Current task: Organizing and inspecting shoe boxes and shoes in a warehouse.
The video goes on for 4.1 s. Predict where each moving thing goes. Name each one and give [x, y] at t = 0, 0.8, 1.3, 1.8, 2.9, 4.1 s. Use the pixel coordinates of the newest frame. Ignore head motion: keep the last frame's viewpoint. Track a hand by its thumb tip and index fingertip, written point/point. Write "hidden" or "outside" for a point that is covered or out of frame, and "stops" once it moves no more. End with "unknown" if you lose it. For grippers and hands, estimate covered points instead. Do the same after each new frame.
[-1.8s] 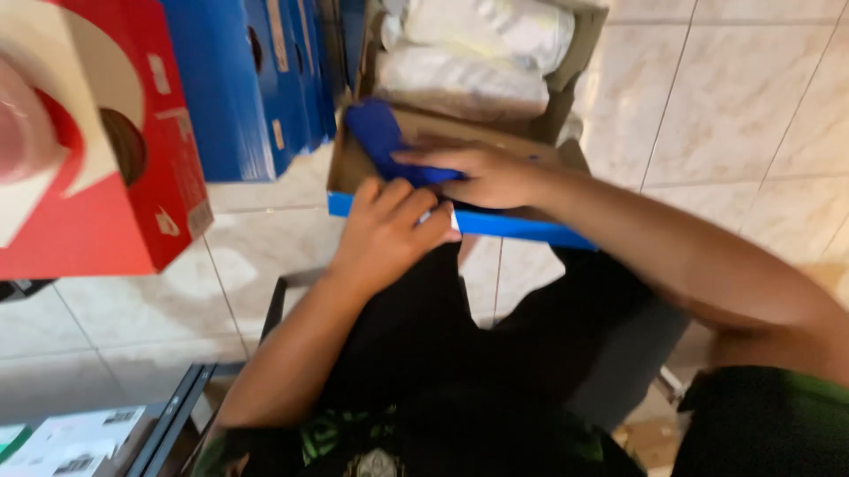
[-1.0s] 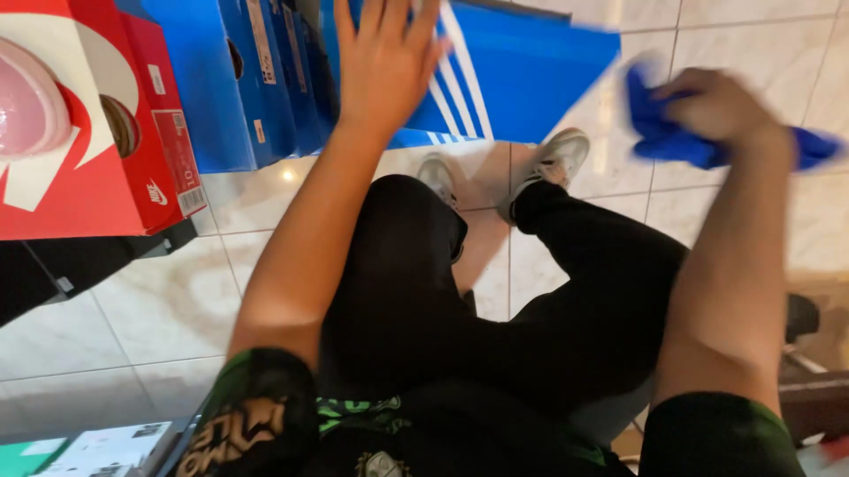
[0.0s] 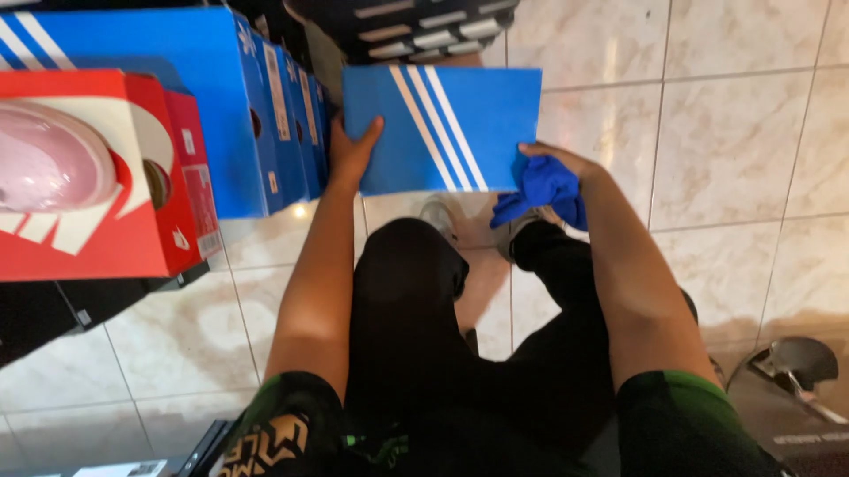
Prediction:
blue cleaning cloth: [544, 192] [609, 229] [677, 283] outside outside outside
blue shoe box with white stripes: [443, 130] [504, 129] [557, 160] [684, 179] outside outside
left hand: [383, 118]/[348, 112] [444, 124]/[412, 116] [568, 113]/[515, 87] unknown
right hand: [510, 146]/[513, 181] [596, 176]/[588, 185] [690, 229]/[674, 216] outside outside outside

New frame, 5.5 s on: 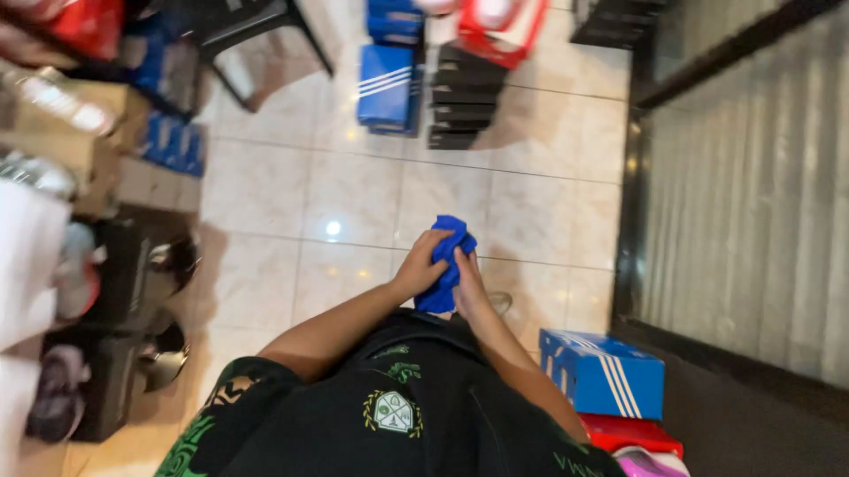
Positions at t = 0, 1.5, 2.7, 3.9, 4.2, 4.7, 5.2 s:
blue cleaning cloth: [446, 261] [371, 71] [380, 79] [382, 137] [340, 126] [356, 113] [362, 128]
blue shoe box with white stripes: [386, 83] [386, 83] [386, 83] [386, 83] [386, 83] [394, 113] [395, 105]
left hand: [443, 266]/[455, 233] [304, 81]/[309, 83] [368, 98]/[367, 96] [379, 94]/[378, 97] [365, 86]/[367, 91] [358, 111]/[361, 118] [366, 128]/[367, 132]
right hand: [458, 248]/[462, 239] [360, 78]/[375, 78] [371, 69]/[377, 70] [378, 121]/[378, 126] [360, 109]/[354, 115] [391, 128]/[420, 105] [392, 121]/[418, 97]

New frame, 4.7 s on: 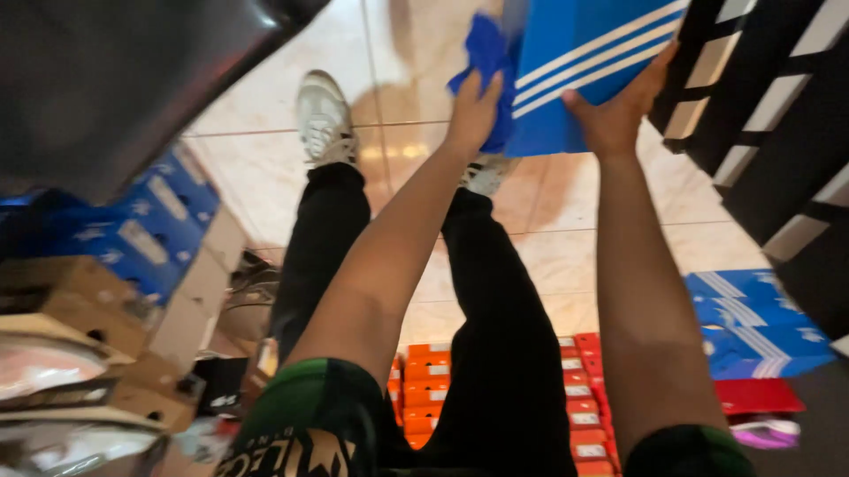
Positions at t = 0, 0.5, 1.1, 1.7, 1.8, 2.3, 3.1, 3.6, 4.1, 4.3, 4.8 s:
blue cleaning cloth: [483, 64] [493, 84] [587, 166] [498, 106] [493, 98] [470, 29] [556, 220] [588, 179] [550, 307] [511, 417] outside
blue shoe box with white stripes: [590, 66] [601, 58] [641, 60] [600, 35] [594, 32] [554, 36] [629, 64] [580, 83] [536, 142] [545, 295] outside
left hand: [493, 73]/[493, 66] [509, 103]/[502, 88] [596, 167]/[597, 138] [493, 12]/outside outside [435, 21]/outside [580, 54]/outside [574, 50]/outside [533, 163]/[467, 77] [571, 377]/[486, 227] outside
right hand: [565, 81]/[676, 48] [576, 79]/[683, 36] [602, 172]/[662, 143] [547, 100]/[589, 69] [530, 85]/[570, 52] [489, 66]/[493, 43] [552, 198]/[557, 205] [609, 123]/[616, 113] [564, 260]/[566, 222] [556, 386]/[572, 306] outside/[568, 445]

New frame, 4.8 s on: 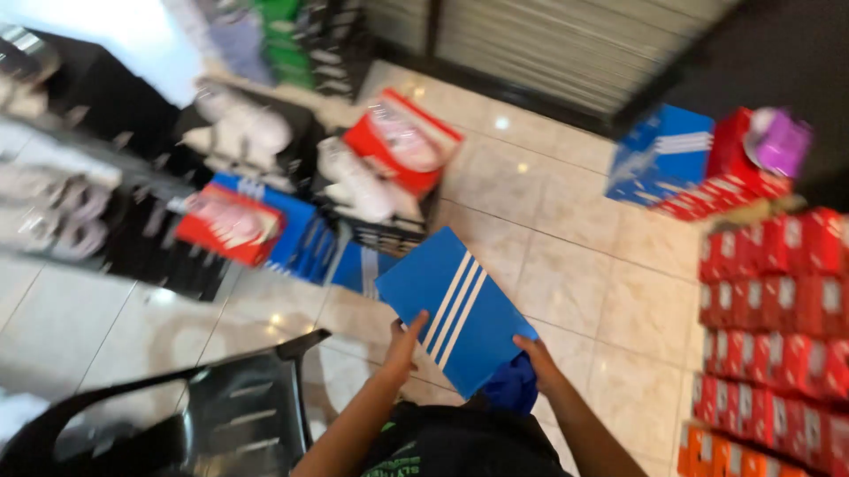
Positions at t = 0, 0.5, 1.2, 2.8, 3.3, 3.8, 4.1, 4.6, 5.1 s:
blue cleaning cloth: [512, 386] [688, 347] [686, 230] [690, 189] [690, 147] [536, 245] [474, 269] [413, 263] [382, 264]
blue shoe box with white stripes: [455, 310] [627, 255] [698, 166] [669, 137] stops
left hand: [428, 302]/[400, 312] [613, 210]/[570, 200] [717, 109]/[687, 107] [666, 175]/[663, 171] [689, 141]/[664, 134] [535, 239]/[510, 242] [464, 262]/[447, 270] [398, 297]/[403, 298] [361, 278]/[349, 282]
right hand: [514, 332]/[517, 325] [703, 289]/[692, 298] [721, 202]/[709, 221] [722, 173]/[712, 181] [703, 134]/[687, 125] [547, 240]/[523, 226] [478, 268]/[457, 255] [412, 258]/[408, 248] [387, 285]/[375, 270]

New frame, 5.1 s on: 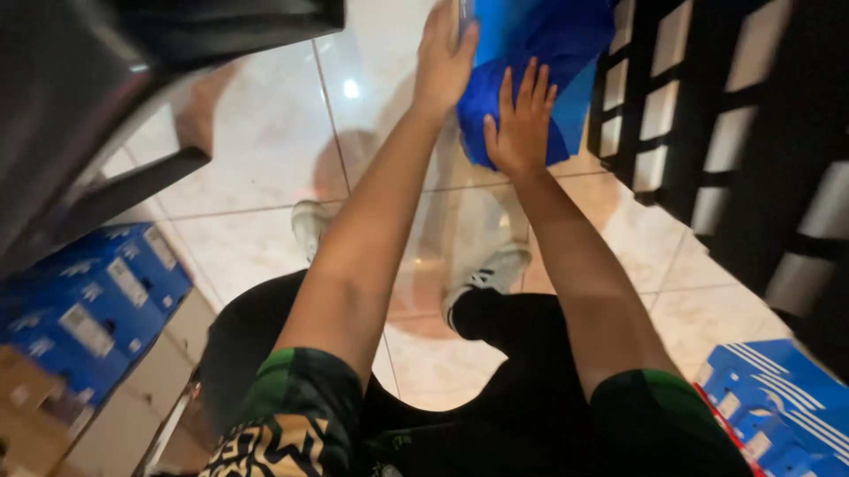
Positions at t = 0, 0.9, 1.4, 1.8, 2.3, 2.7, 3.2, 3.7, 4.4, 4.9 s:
blue cleaning cloth: [531, 80] [522, 57] [516, 63] [537, 140] [479, 171] [489, 133] [438, 62] [389, 175] [517, 75] [380, 121]
blue shoe box with white stripes: [528, 73] [528, 73] [491, 74] [519, 74] [525, 74] [503, 104] [503, 104] [503, 104] [483, 118] [448, 79]
left hand: [475, 36]/[452, 2] [453, 5]/outside [443, 10]/outside [474, 11]/outside [482, 11]/outside [495, 134]/[520, 70] [424, 46]/[425, 19] [398, 158]/[393, 147] [500, 84]/outside outside
right hand: [482, 116]/[508, 67] outside outside [569, 107]/[562, 105] [501, 155]/[495, 164] [537, 104]/[494, 98] [488, 111]/[514, 59] [499, 101]/[523, 59] [535, 85]/[542, 45] [410, 116]/[399, 89]

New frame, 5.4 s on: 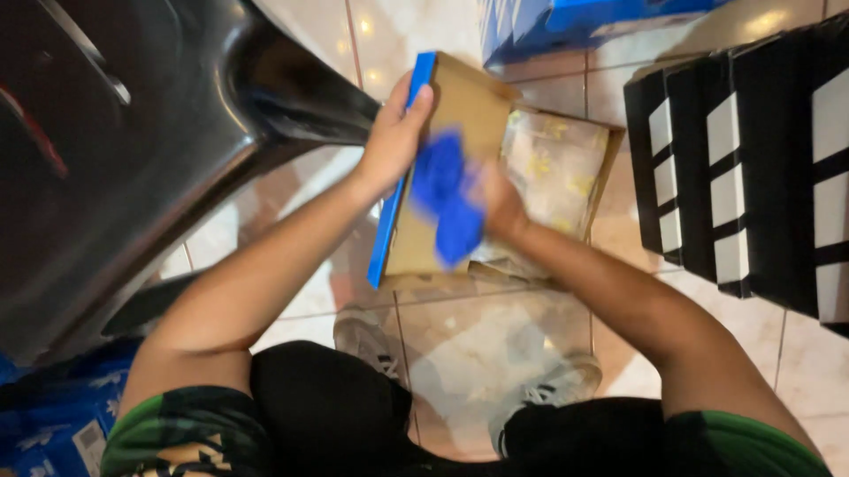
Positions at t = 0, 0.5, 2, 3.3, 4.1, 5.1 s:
blue cleaning cloth: [447, 196] [443, 198] [590, 276] outside outside outside
blue shoe box with white stripes: [491, 179] [481, 182] [533, 206] hidden hidden outside
left hand: [426, 94]/[427, 71] [410, 97]/[413, 75] [523, 204]/[481, 174] unknown
right hand: [461, 188]/[467, 164] [459, 190]/[463, 170] [565, 236]/[560, 217] unknown

